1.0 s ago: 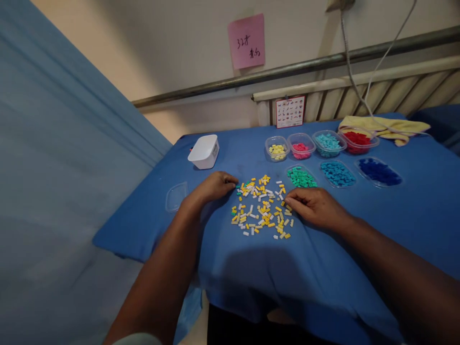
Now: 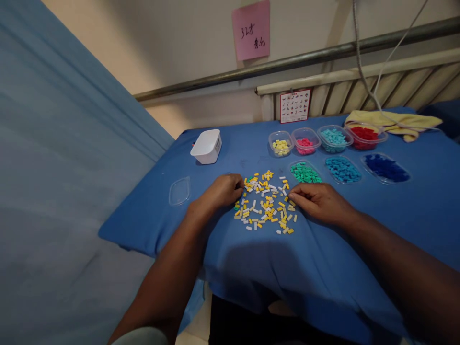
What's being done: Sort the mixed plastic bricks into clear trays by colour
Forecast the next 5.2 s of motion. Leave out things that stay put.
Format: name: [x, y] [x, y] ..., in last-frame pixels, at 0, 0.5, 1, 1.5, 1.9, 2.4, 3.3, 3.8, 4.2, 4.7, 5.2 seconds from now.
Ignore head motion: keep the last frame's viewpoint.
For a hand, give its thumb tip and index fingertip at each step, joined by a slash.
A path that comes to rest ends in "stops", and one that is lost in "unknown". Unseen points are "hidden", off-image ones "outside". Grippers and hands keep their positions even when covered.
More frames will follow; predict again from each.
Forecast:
left hand: [238, 191]/[242, 192] [233, 211]/[238, 212] [238, 196]/[245, 191] [297, 163]/[303, 160] [258, 166]/[262, 166] [247, 182]/[254, 184] [242, 183]/[248, 181] [256, 173]/[259, 174] [297, 165]/[302, 161] [309, 188]/[297, 158] [313, 185]/[304, 155]
right hand: [291, 197]/[289, 201] [291, 197]/[289, 202] [288, 196]/[287, 200] [289, 194]/[288, 199] [289, 196]/[287, 200] [289, 198]/[287, 201] [290, 198]/[288, 201] [288, 197]/[287, 200] [288, 196]/[285, 199] [329, 163]/[327, 160] [335, 165]/[345, 155]

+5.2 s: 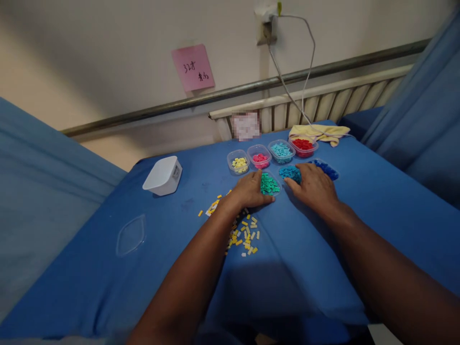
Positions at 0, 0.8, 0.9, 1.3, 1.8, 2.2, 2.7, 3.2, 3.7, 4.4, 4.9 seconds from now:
clear tray of green bricks: [267, 184] [281, 178] [281, 178] [276, 180] [279, 183] stops
clear tray of teal-blue bricks: [293, 174] [301, 170] [303, 170] [303, 172] [309, 176] stops
clear tray of dark blue bricks: [324, 171] [333, 166] [334, 166] [340, 170] stops
pile of yellow and white bricks: [240, 230] [240, 230] [240, 230] [240, 230] [235, 223] [230, 222] [228, 219] [229, 220] [234, 229] [233, 229] [222, 232]
left hand: [274, 200]/[263, 172] [285, 196]/[274, 167] [284, 196]/[274, 167] [272, 192]/[265, 168] [238, 251]/[225, 217] [267, 238]/[252, 205] [259, 224]/[251, 202] [248, 219]/[241, 202] [231, 211]/[228, 198] [234, 222]/[226, 206] [267, 247]/[251, 218]
right hand: [289, 178]/[295, 168] [297, 177]/[308, 172] [299, 176]/[310, 171] [290, 176]/[298, 168] [254, 230]/[254, 229] [262, 208]/[257, 209] [266, 201]/[262, 202] [266, 205]/[264, 204] [268, 205]/[265, 205] [268, 208]/[266, 207] [266, 216]/[264, 217]

